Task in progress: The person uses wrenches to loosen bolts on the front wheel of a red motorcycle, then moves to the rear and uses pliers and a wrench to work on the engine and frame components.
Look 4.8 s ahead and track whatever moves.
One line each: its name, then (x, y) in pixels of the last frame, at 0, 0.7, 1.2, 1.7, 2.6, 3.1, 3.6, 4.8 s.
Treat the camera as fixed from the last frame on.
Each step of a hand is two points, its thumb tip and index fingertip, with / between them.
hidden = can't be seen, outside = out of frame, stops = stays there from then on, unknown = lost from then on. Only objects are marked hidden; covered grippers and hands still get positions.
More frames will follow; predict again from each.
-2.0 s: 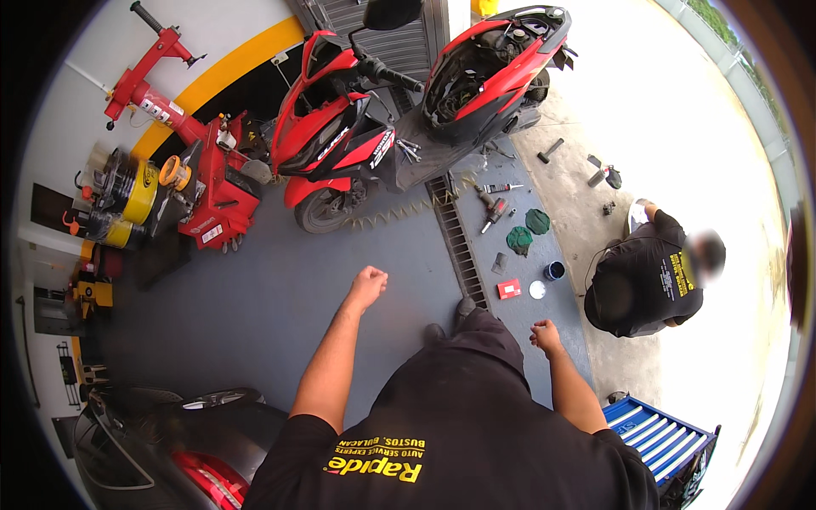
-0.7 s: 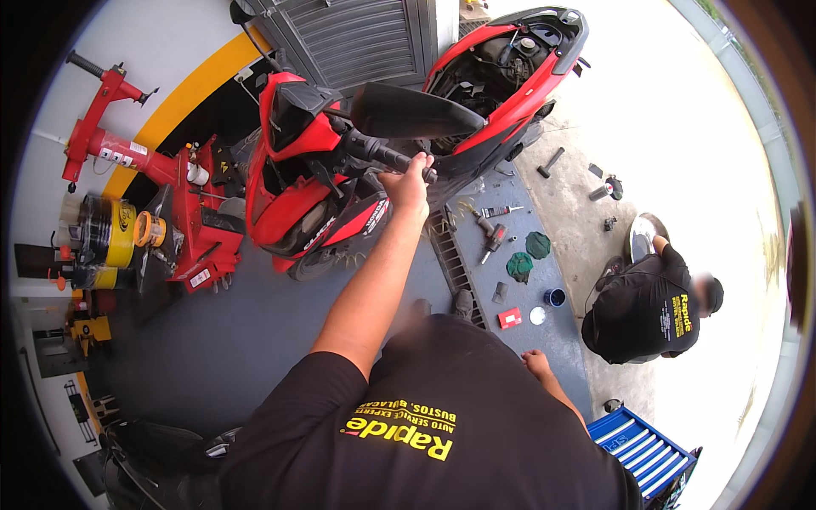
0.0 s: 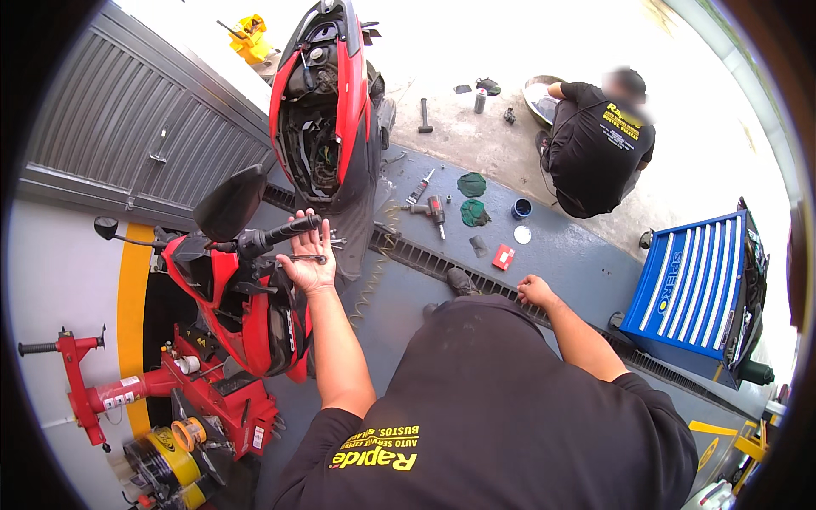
red and black scooter handlebar: (219, 255) (234, 248) (208, 254) (213, 263) (210, 268) (204, 271) hidden hidden
left hand: (274, 258)/(292, 217) (268, 226)/(280, 230) (231, 271)/(246, 288) (255, 275)/(262, 291) (255, 290)/(254, 296) (256, 287)/(254, 293) (325, 218)/(322, 224) (578, 200)/(572, 201)
right hand: (518, 288)/(520, 288) (541, 330)/(541, 332) (573, 323)/(572, 325) (538, 220)/(538, 221) (612, 243)/(612, 245) (588, 242)/(588, 243) (592, 254)/(591, 257) (674, 280)/(672, 281)

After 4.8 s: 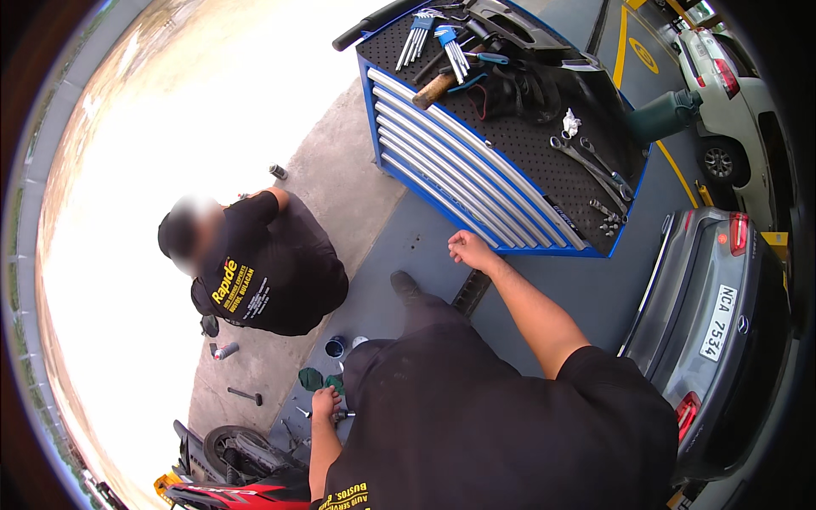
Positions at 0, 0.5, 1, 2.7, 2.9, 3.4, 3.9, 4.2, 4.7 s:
silver offset ring wrench: (590, 172) (590, 172) (590, 172) (588, 170) (590, 168) (589, 178) (583, 193) (585, 210) (576, 262)
left hand: (335, 385)/(337, 388) (336, 361)/(335, 360) (312, 331)/(313, 335) (376, 344)/(372, 341) (378, 340)/(376, 338) (374, 342)/(371, 338) (415, 256)/(413, 258) (475, 170)/(468, 163) (488, 164)/(490, 160)
right hand: (451, 248)/(451, 246) (463, 262)/(465, 258) (491, 259)/(492, 253) (608, 188)/(605, 180) (609, 184)/(606, 174) (605, 188)/(599, 183) (594, 214)/(588, 203) (586, 230)/(581, 218) (578, 265)/(574, 261)

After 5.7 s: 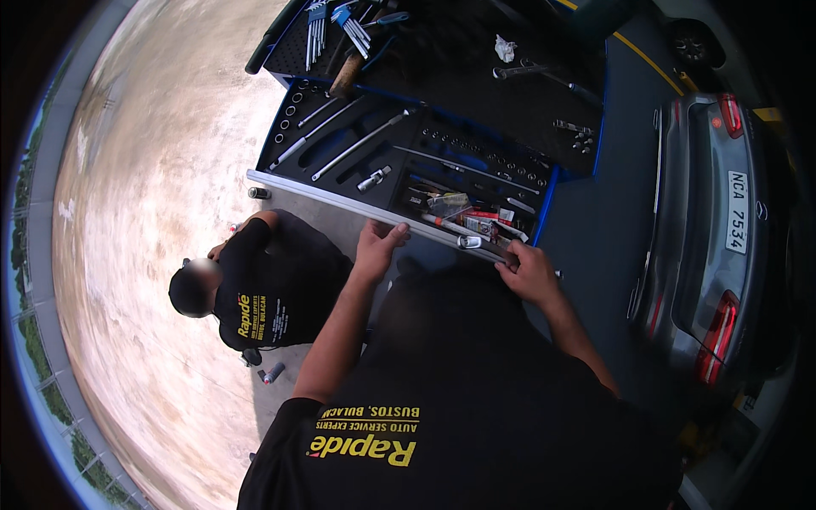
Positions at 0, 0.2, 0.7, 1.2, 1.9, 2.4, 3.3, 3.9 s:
silver offset ring wrench: (507, 256) (509, 261) (518, 238) (527, 274) (555, 229) (523, 161) (315, 336) (264, 398)
blue-handled long-nose pliers: hidden hidden hidden (375, 47) (380, 53) (414, 119) (440, 412) (365, 447)
tool cart drawer with silver handle: (402, 166) (404, 166) (403, 147) (435, 120) (435, 120) (435, 120) hidden hidden
left hand: (405, 226)/(400, 221) (401, 232)/(395, 229) (411, 192)/(391, 196) (368, 94)/(351, 87) (382, 74)/(352, 82) (446, 157)/(451, 158) (444, 403)/(450, 402) (362, 449)/(366, 445)
right hand: (500, 264)/(511, 256) (500, 271)/(510, 263) (509, 246)/(520, 245) (518, 276)/(527, 274) (547, 233)/(556, 231) (515, 187)/(528, 180) (325, 344)/(325, 334) (272, 404)/(264, 393)

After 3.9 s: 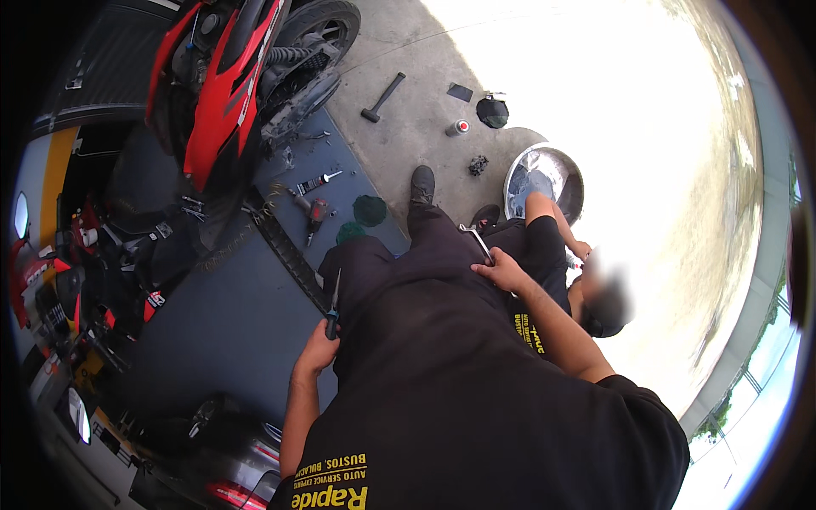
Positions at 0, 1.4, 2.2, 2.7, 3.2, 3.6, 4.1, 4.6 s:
silver offset ring wrench: (490, 256) (476, 138) (477, 63) (479, 41) (429, 51) (405, 83) (397, 79) (362, 81)
blue-handled long-nose pliers: (333, 316) hidden (331, 284) (362, 119) (350, 91) (344, 86) (335, 85) (336, 82)
spray can with red top: (456, 129) (456, 132) (464, 69) (466, 52) stops
left hand: (342, 337)/(338, 327) (362, 244)/(358, 246) (332, 290)/(342, 286) (368, 129)/(366, 126) (357, 105)/(357, 98) (352, 98)/(349, 89) (346, 94)/(339, 87) (348, 91)/(342, 85)
right hand: (477, 264)/(492, 260) (464, 126)/(469, 142) (466, 66)/(476, 71) (465, 41)/(478, 42) (425, 55)/(431, 52) (402, 86)/(403, 88) (395, 81)/(395, 83) (357, 89)/(357, 90)

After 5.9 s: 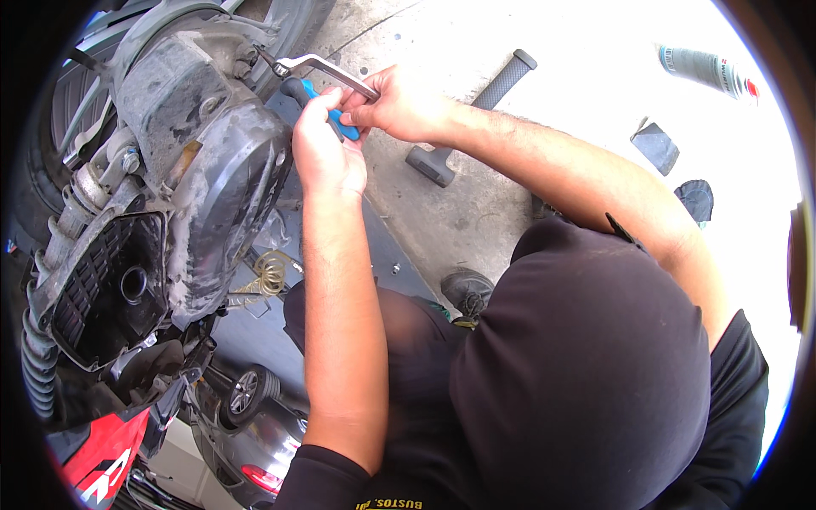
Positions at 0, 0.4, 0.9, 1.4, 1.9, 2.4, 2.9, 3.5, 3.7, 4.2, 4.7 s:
silver offset ring wrench: (370, 93) (397, 76) (424, 55) (474, 19) outside (352, 28) (359, 45) (361, 44) (346, 40) (367, 26) (358, 22)
blue-handled long-nose pliers: (298, 87) (305, 93) (303, 91) (311, 85) (311, 91) (309, 104) (310, 89) (318, 87) (312, 94) (326, 78) (331, 84)
left hand: (329, 93)/(337, 86) (335, 98)/(339, 89) (342, 98)/(342, 97) (336, 92)/(332, 97) (342, 103)/(346, 110) (341, 110)/(348, 114) (345, 101)/(350, 111) (349, 95)/(355, 109) (348, 97)/(353, 108) (354, 94)/(357, 99) (353, 91)/(359, 95)
right hand: (352, 117)/(352, 114) (369, 97)/(372, 101) (386, 72)/(390, 75) (453, 28)/(450, 29) (385, 5)/outside (358, 32)/(356, 25) (345, 40)/(344, 27) (314, 35)/(320, 46) (294, 31)/(307, 42) (352, 30)/(347, 19) (344, 21)/(355, 32)

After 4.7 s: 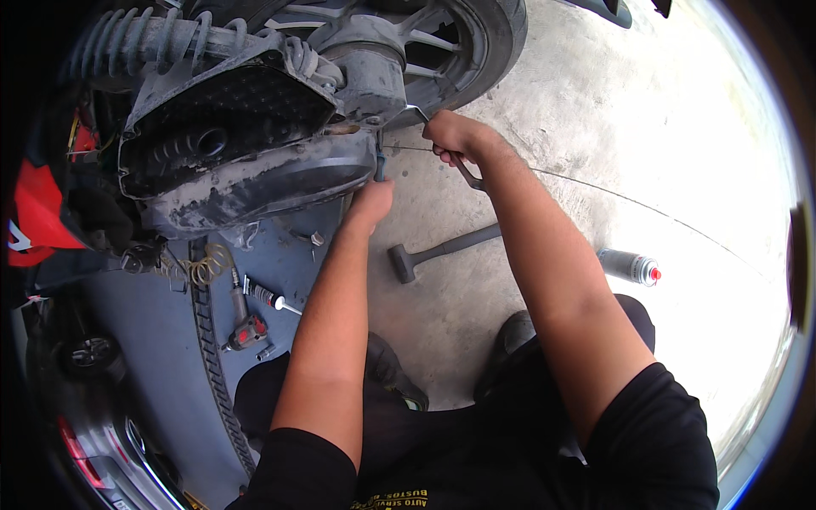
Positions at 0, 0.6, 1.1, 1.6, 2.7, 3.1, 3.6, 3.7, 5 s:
silver offset ring wrench: (444, 144) (435, 153) (428, 162) (446, 154) (450, 154) (433, 147) (454, 146) (452, 150) (442, 162)
right hand: (438, 137)/(437, 148) (428, 140)/(433, 125) (420, 149)/(419, 140) (439, 141)/(438, 129) (435, 134)/(435, 136) (425, 138)/(427, 124) (436, 121)/(436, 131) (436, 129)/(436, 133) (430, 139)/(431, 141)

